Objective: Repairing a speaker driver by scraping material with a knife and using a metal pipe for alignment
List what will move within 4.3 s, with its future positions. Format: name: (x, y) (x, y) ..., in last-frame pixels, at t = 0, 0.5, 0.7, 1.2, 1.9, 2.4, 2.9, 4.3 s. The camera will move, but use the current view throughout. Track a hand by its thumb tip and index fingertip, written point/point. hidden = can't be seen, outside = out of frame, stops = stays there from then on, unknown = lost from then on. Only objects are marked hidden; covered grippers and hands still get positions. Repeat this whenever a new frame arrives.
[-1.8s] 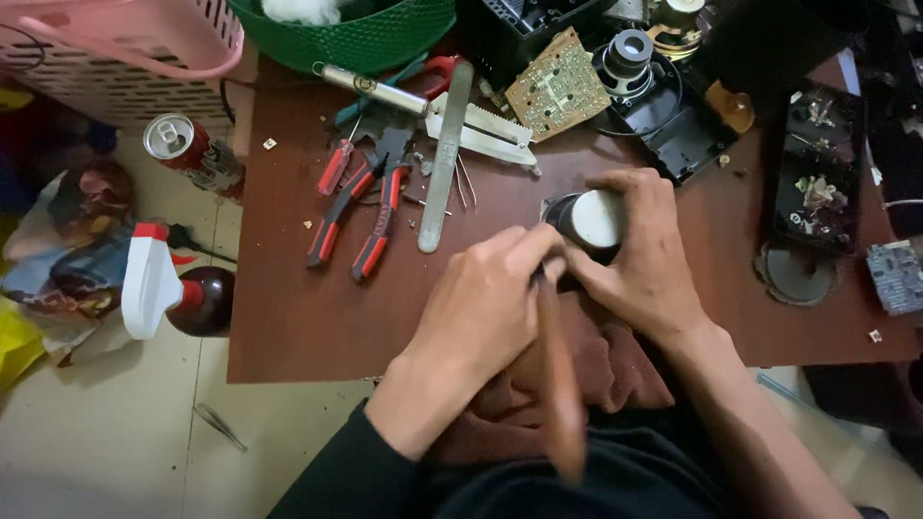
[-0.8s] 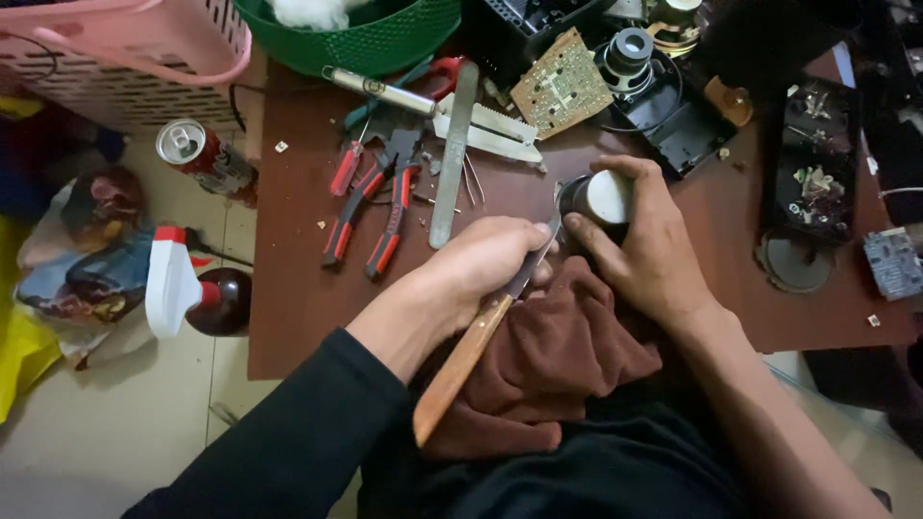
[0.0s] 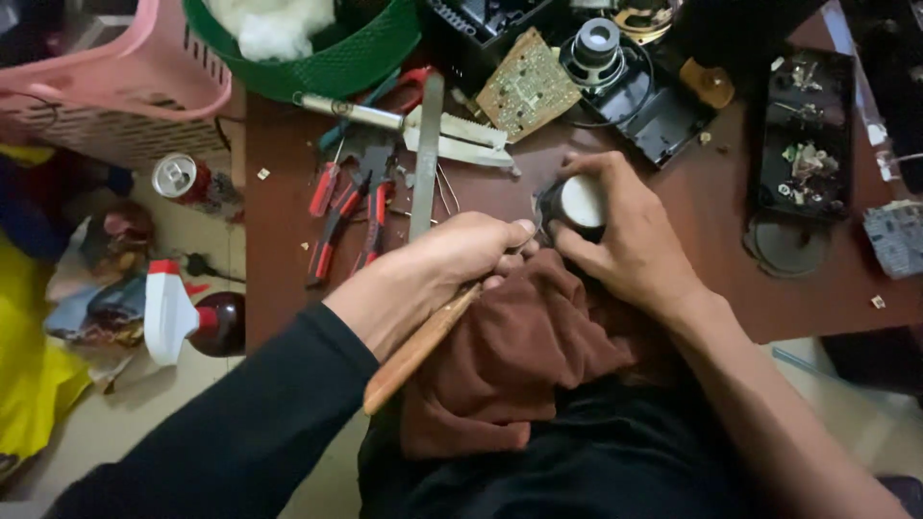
wooden-handled knife: (454, 310) (475, 316) (480, 317) (483, 322) (493, 321) (491, 318) (487, 319) (399, 182)
black speaker driver with silver magnet back: (575, 206) (577, 206) (575, 208) (574, 212) (577, 203) (575, 202) (576, 205) (576, 188)
left hand: (526, 224)/(533, 256) (530, 222)/(543, 249) (530, 218)/(543, 243) (530, 218)/(545, 249) (534, 217)/(550, 246) (530, 215)/(547, 241) (529, 216)/(543, 241) (522, 180)/(516, 175)
right hand: (563, 233)/(572, 169) (564, 232)/(568, 172) (572, 238)/(564, 175) (567, 239)/(564, 179) (572, 232)/(567, 172) (569, 230)/(568, 168) (569, 238)/(562, 179) (566, 216)/(570, 143)

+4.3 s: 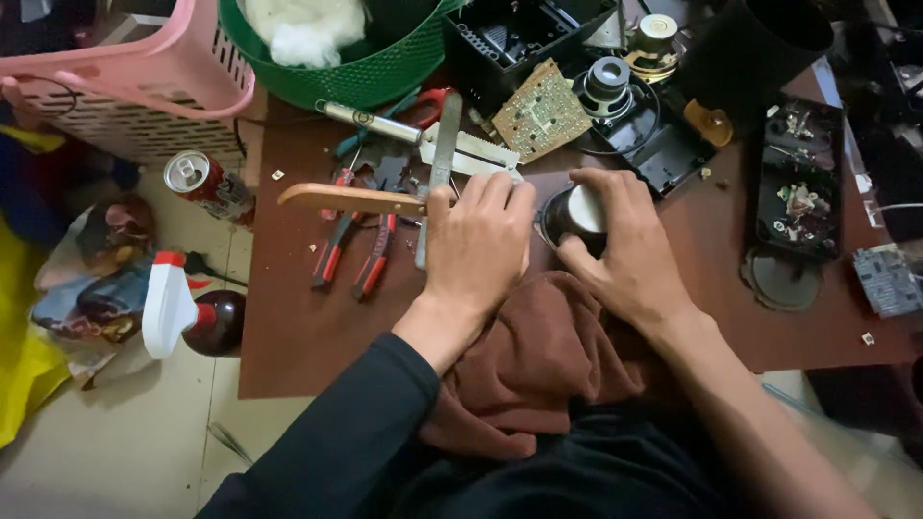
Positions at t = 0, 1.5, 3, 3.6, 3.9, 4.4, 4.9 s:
wooden-handled knife: (408, 205) (412, 223) (413, 223) (416, 233) (418, 231) stops
left hand: (526, 207)/(521, 201) (528, 218)/(523, 212) (520, 207)/(527, 203) (532, 209)/(520, 199) (518, 205)/(530, 206) (523, 208)/(526, 204) (523, 218)/(532, 217)

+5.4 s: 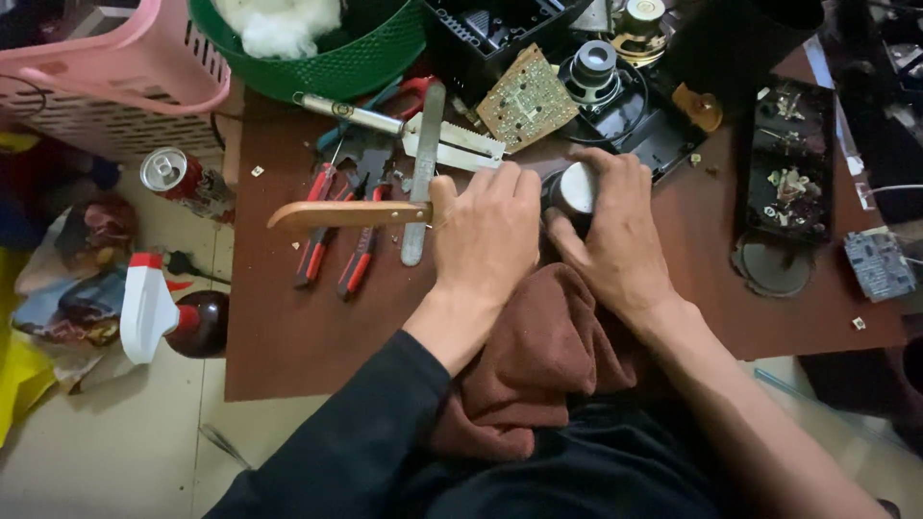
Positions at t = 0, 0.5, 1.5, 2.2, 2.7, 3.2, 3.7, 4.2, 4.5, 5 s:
wooden-handled knife: (405, 212) (406, 189) (417, 151) (416, 149) (420, 148) (420, 148) (417, 149) (413, 164) (411, 169) (410, 196)
left hand: (515, 197)/(526, 196) (513, 188)/(524, 185) (531, 182)/(537, 185) (530, 176)/(536, 177) (532, 180)/(538, 181) (533, 175)/(539, 179) (532, 176)/(538, 177) (527, 186)/(536, 185) (527, 190)/(535, 188) (529, 206)/(531, 202)
right hand: (550, 217)/(576, 155) (550, 219)/(574, 152) (555, 216)/(581, 149) (552, 220)/(578, 152) (553, 218)/(579, 151) (555, 221)/(576, 151) (557, 218)/(579, 151) (555, 216)/(580, 151) (555, 216)/(582, 151) (555, 215)/(591, 143)

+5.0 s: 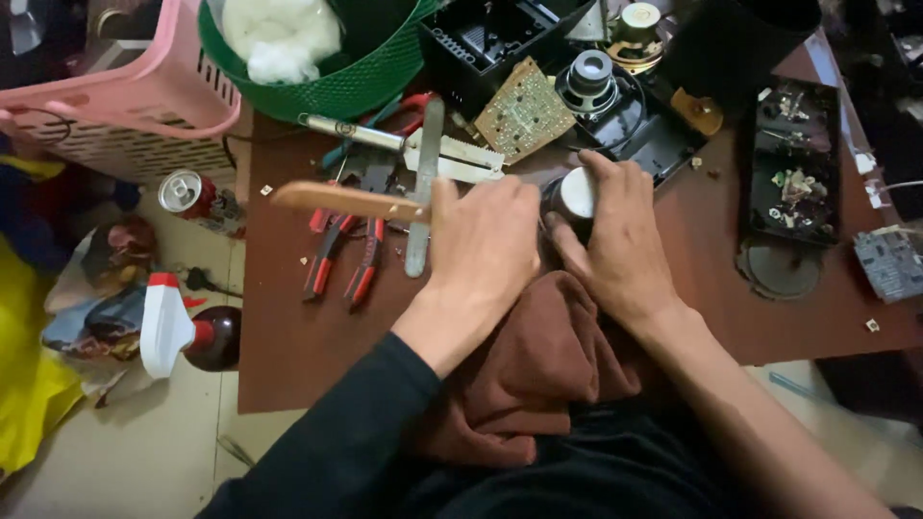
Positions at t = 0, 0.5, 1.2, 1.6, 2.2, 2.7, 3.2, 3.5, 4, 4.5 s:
wooden-handled knife: (407, 211) (423, 254) (517, 330) (546, 339) (529, 326) (517, 331) (463, 292) (487, 285) (507, 282) (491, 297)
black speaker driver with silver magnet back: (573, 199) (570, 201) (570, 201) (570, 201) (566, 208) (565, 210) stops
left hand: (522, 216)/(525, 211) (540, 218)/(541, 215) (539, 306)/(567, 254) (571, 292)/(554, 260) (537, 281)/(540, 249) (527, 269)/(525, 229) (494, 236)/(501, 214) (505, 233)/(508, 216) (512, 236)/(509, 205) (496, 238)/(510, 208)
right hand: (548, 223)/(580, 153) (557, 210)/(565, 228) (628, 190)/(611, 210) (577, 183)/(580, 206) (556, 238)/(565, 156) (546, 237)/(563, 169) (539, 235)/(561, 165) (539, 232)/(564, 167) (541, 232)/(561, 168) (534, 242)/(561, 173)

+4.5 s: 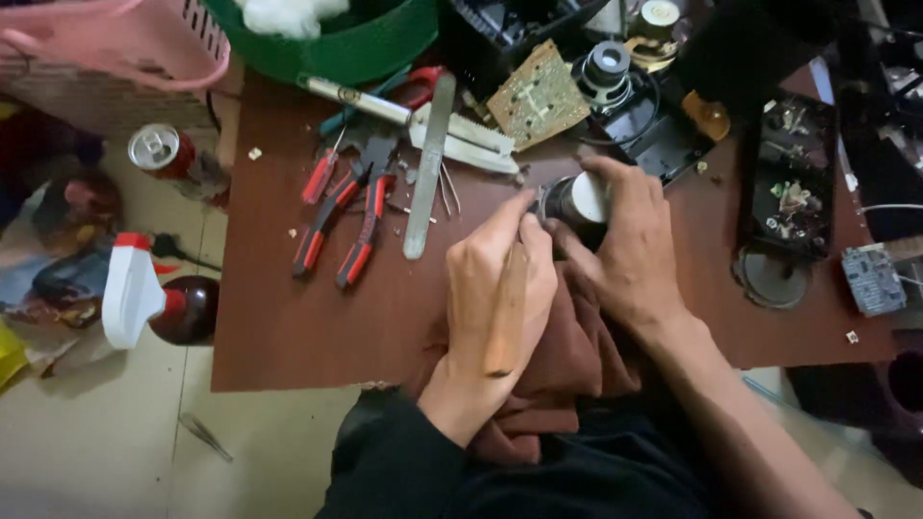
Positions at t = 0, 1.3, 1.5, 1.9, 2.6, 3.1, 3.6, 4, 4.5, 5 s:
wooden-handled knife: (512, 285) (492, 269) (495, 270) (502, 275) (515, 270) (516, 269) (484, 282) (491, 271) (473, 280) (465, 271)

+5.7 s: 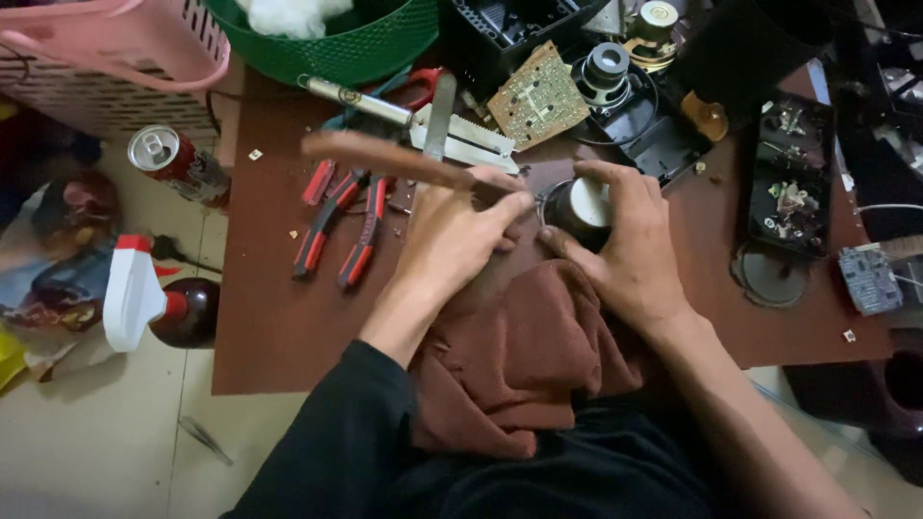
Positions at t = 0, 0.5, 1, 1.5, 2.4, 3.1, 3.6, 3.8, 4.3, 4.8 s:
wooden-handled knife: (433, 170) (446, 182) (456, 228) (456, 239) (436, 171) (468, 158) (440, 174) (442, 172) (460, 176) (449, 173)
left hand: (527, 201)/(524, 190) (528, 199)/(537, 196) (541, 214)/(540, 217) (540, 214)/(538, 220) (527, 200)/(523, 197) (532, 194)/(532, 196) (524, 196)/(519, 193) stops

